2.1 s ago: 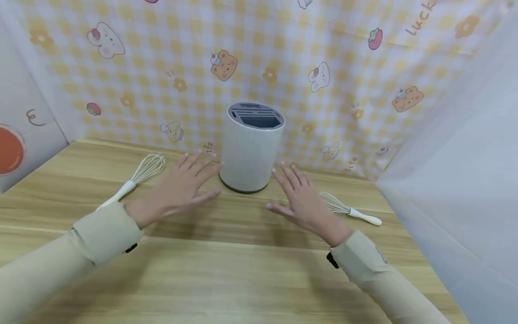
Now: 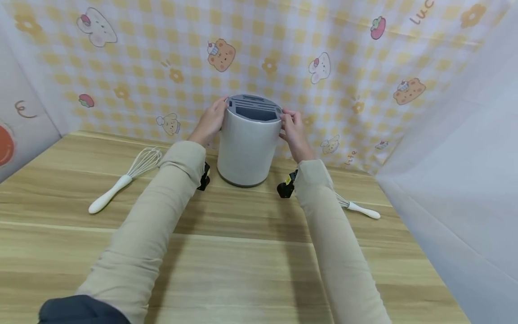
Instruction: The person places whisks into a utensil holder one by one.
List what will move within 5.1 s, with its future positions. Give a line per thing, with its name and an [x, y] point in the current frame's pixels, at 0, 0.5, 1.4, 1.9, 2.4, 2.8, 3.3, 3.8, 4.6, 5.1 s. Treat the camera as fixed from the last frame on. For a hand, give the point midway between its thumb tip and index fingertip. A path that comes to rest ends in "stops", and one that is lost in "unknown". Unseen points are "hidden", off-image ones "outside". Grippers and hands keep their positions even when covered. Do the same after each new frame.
white cylindrical utensil holder: [248, 142] [248, 142] [249, 151] [249, 158] [251, 165] [251, 171] [251, 175] [253, 179] stops
left hand: [222, 96] [222, 95] [220, 103] [220, 109] [220, 115] [221, 121] [221, 124] stops
right hand: [280, 112] [280, 113] [284, 125] [286, 131] [289, 138] [291, 144] [293, 151] stops

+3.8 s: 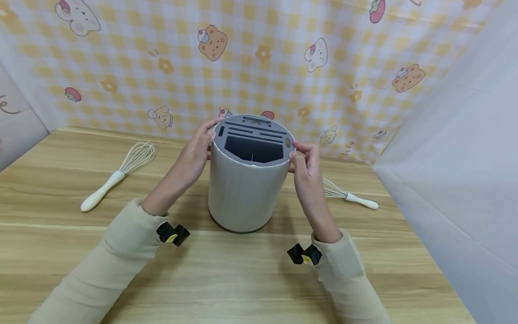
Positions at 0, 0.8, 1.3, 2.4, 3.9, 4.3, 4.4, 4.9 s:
white whisk: [120, 175] [120, 175] [120, 175] [120, 175] hidden hidden [120, 167] [124, 140]
left hand: [214, 122] [215, 122] [212, 119] [125, 136] unknown

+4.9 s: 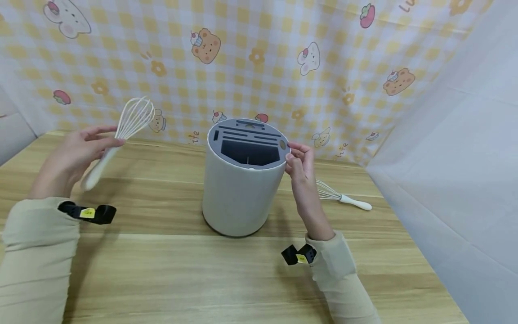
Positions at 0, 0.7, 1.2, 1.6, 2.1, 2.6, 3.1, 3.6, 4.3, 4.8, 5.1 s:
white whisk: [116, 144] [139, 114] [160, 104] [178, 95] [202, 96] [220, 113] [225, 130] [229, 146] [229, 158] [235, 158] [236, 158]
left hand: [120, 134] [136, 98] [156, 86] [168, 76] [183, 76] [211, 95] [220, 110] [223, 108] [225, 109] [231, 130] [231, 133]

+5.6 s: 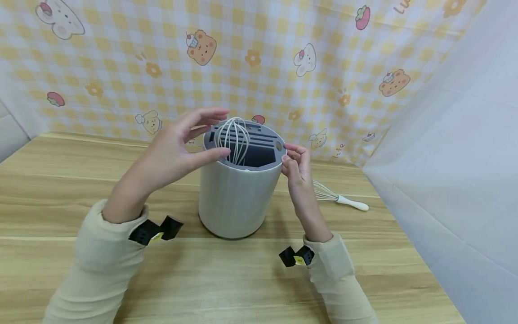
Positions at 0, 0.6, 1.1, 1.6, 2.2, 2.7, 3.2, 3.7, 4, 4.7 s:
left hand: [224, 131] [196, 122] [206, 132] stops
right hand: [283, 151] [283, 152] [283, 151] [283, 150] [284, 150] [316, 144] [341, 157] [342, 178] [338, 189] [333, 197]

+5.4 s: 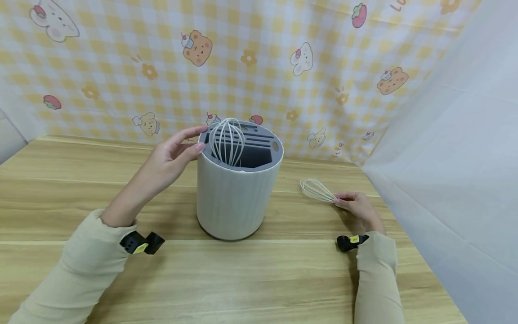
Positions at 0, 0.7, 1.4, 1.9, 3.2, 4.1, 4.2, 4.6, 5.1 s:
white whisk: [336, 200] [343, 181] [358, 154] [344, 144] [327, 141] [269, 154] [265, 156] [263, 160] [252, 163]
right hand: [332, 198] [340, 179] [358, 148] [352, 137] [343, 138] [279, 152] [275, 153] [279, 146] [276, 147]

